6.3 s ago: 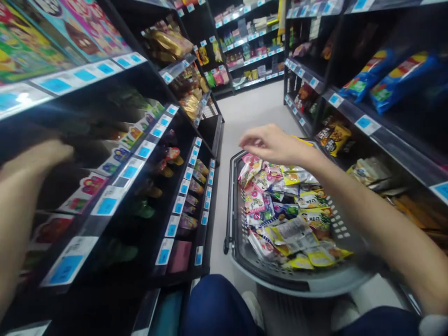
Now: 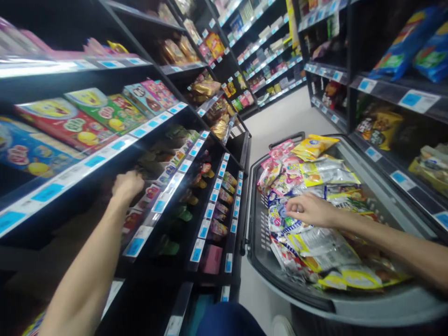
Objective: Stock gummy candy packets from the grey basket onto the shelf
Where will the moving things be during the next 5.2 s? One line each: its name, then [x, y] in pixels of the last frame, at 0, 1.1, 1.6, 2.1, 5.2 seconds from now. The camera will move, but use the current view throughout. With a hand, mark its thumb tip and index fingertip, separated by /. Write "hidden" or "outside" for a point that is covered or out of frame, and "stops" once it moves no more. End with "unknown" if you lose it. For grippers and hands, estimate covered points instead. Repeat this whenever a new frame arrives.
left hand: [147, 172]/[142, 180] [270, 176]/[273, 183] [264, 173]/[263, 180] [269, 175]/[264, 168] [172, 154]/[171, 153]
right hand: [287, 214]/[290, 217] [284, 193]/[284, 185] [289, 194]/[305, 177] [285, 197]/[293, 186] unknown

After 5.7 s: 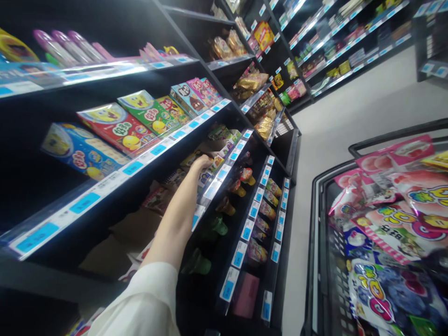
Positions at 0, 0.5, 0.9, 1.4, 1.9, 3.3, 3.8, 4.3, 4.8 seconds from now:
left hand: [215, 164]/[211, 166] [215, 152]/[217, 151] [381, 174]/[401, 152] outside outside unknown

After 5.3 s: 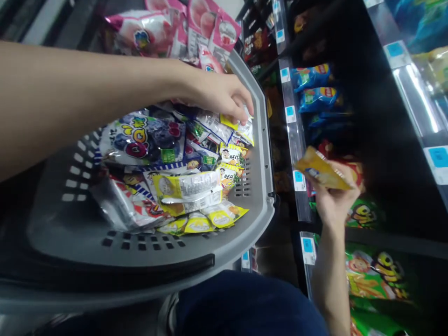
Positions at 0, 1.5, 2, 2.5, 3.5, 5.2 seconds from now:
yellow pineapple gummy packet: hidden hidden hidden hidden [231, 106] [265, 80]
left hand: [247, 122]/[249, 115] [240, 124]/[245, 121] [238, 125]/[243, 122] [242, 117]/[251, 115] [219, 90]/[242, 81] [264, 50]/[258, 85]

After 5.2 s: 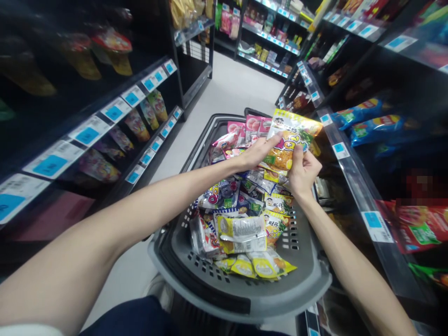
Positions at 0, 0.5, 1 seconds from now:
yellow pineapple gummy packet: [290, 143] [286, 144] [263, 142]
left hand: [284, 131]/[289, 144] [282, 127]/[282, 138] [275, 122]/[284, 142]

